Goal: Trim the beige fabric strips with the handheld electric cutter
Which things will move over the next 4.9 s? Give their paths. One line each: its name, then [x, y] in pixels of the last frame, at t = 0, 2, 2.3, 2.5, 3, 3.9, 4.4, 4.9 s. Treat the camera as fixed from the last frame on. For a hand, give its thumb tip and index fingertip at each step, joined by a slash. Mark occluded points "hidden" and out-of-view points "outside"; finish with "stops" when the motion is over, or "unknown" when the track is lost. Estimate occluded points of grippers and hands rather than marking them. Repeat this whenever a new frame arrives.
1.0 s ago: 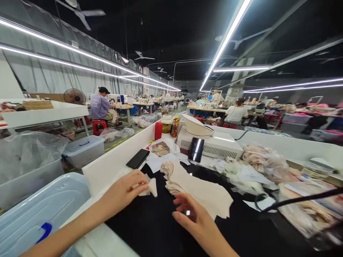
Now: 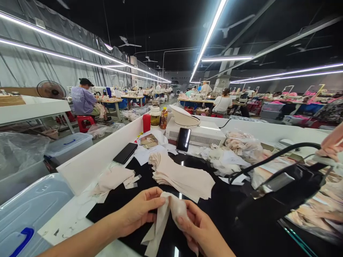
black handheld electric cutter: [279, 194] [279, 194] [284, 195] [288, 195] [233, 176] [229, 175] [227, 175] [224, 176]
beige fabric piece: [165, 214] [181, 256] outside outside outside outside outside outside
left hand: [168, 198]/[161, 202] outside/[200, 250] outside/[206, 244] outside/[206, 240] outside/[206, 244] outside/[206, 244] outside/[206, 247] outside/[206, 246]

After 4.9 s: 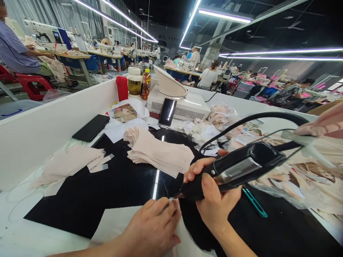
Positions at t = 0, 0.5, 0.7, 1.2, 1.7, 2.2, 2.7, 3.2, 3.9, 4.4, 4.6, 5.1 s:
black handheld electric cutter: [234, 171] [277, 186] [286, 199] [280, 206] [273, 203] [291, 208] [270, 199] [286, 211] [290, 204] [286, 204] [285, 205] [304, 222]
beige fabric piece: [148, 231] [135, 211] [132, 210] [124, 212] [124, 211] [123, 210] [124, 211] stops
left hand: [180, 238]/[178, 210] [159, 205]/[162, 191] [164, 215]/[166, 205] [179, 218]/[176, 224] [183, 207]/[178, 218] [182, 205]/[178, 214] [185, 209]/[181, 218] [185, 221]/[186, 222] [186, 222]/[186, 225] stops
right hand: [203, 170]/[218, 155] [236, 185]/[254, 164] [244, 199]/[260, 174] [239, 206]/[259, 182] [237, 206]/[256, 182] [254, 214]/[267, 184] [233, 198]/[257, 180] [242, 210]/[262, 187] [246, 203]/[264, 185] [241, 204]/[261, 185] [237, 201]/[255, 182] [250, 218]/[265, 190]

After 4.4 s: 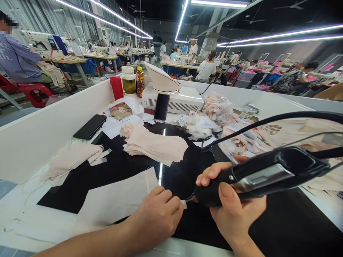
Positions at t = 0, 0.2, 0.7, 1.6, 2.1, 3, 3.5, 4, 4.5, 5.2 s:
black handheld electric cutter: [259, 176] [259, 177] [272, 189] [273, 192] [266, 188] [253, 177] [259, 179] [253, 186] [269, 193] [248, 157]
beige fabric piece: [125, 198] [126, 199] [126, 199] [131, 196] [130, 198] [131, 198] [129, 197] [129, 197] [129, 196] [155, 198]
left hand: [179, 205]/[180, 209] [180, 206]/[179, 210] [179, 205]/[180, 209] [170, 204]/[173, 205] [172, 207]/[173, 208] [172, 208]/[174, 207] [170, 207]/[173, 207] [170, 207]/[173, 208] [168, 205]/[173, 206] [148, 203]/[154, 209]
right hand: [218, 178]/[237, 161] [215, 177]/[232, 160] [224, 188]/[239, 165] [229, 192]/[244, 170] [230, 186]/[246, 165] [214, 173]/[231, 157] [219, 177]/[236, 161] [213, 188]/[227, 167] [225, 190]/[242, 171] [218, 153]/[232, 147]

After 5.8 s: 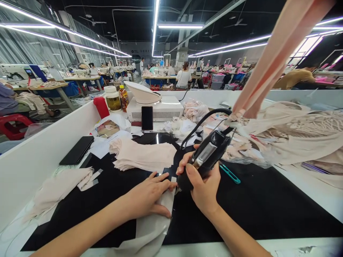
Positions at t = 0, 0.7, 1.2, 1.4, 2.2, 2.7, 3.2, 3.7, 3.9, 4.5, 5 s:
black handheld electric cutter: [206, 156] [205, 157] [204, 157] [208, 159] [206, 170] [209, 168] [209, 167] [205, 168] [210, 162] [204, 163] [212, 182]
beige fabric piece: [154, 218] [154, 219] [154, 221] [153, 220] [153, 222] [151, 224] [151, 224] [151, 225] [154, 227] [146, 223] [149, 228]
left hand: [171, 218]/[176, 191] [171, 220]/[174, 193] [171, 221]/[175, 193] [170, 221]/[177, 186] [170, 219]/[178, 189] [168, 221]/[176, 189] [166, 223]/[176, 187] [166, 223]/[174, 190] [163, 215]/[163, 210] [145, 215]/[155, 217] [150, 201]/[156, 195]
right hand: [183, 163]/[195, 153] [182, 163]/[193, 154] [181, 163]/[192, 156] [180, 168]/[193, 156] [181, 179]/[191, 163] [183, 179]/[192, 161] [182, 175]/[194, 159] [182, 175]/[193, 160] [182, 171]/[196, 161] [176, 174]/[187, 160] [187, 187]/[193, 171]

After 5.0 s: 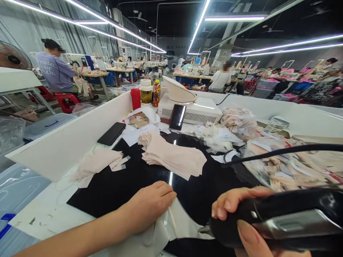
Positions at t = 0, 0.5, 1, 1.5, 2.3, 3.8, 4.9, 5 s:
black handheld electric cutter: [284, 221] [282, 212] [251, 166] [248, 167] [265, 176] [260, 187] [315, 225] [311, 221]
beige fabric piece: [163, 227] [163, 231] [167, 229] [167, 229] [164, 229] [164, 232] [160, 220] [160, 220]
left hand: [167, 201]/[175, 197] [168, 206]/[176, 205] [171, 206]/[179, 207] [171, 206]/[178, 208] [172, 209]/[177, 206] [172, 216]/[182, 214] [192, 234]/[198, 224] [189, 233]/[197, 224]
right hand: [236, 211]/[246, 195] [240, 198]/[252, 180] [199, 161]/[214, 152] [197, 162]/[210, 155] [208, 168]/[219, 161] [219, 181]/[232, 172] [259, 211]/[276, 199] [257, 208]/[274, 196]

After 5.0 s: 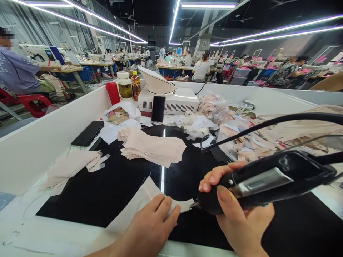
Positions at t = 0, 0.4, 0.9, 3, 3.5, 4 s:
black handheld electric cutter: [263, 183] [245, 172] [235, 168] [234, 145] stops
beige fabric piece: [144, 211] [143, 211] [141, 211] [150, 186] [157, 142] [153, 147]
left hand: [171, 215]/[179, 206] [171, 216]/[179, 206] [174, 213]/[179, 202] [158, 151]/[159, 146] [139, 124]/[140, 118] [131, 135]/[128, 132]
right hand: [215, 182]/[229, 169] [201, 174]/[213, 162] [194, 170]/[205, 159] [146, 183]/[156, 171] [177, 136]/[178, 130] [169, 143]/[169, 139]

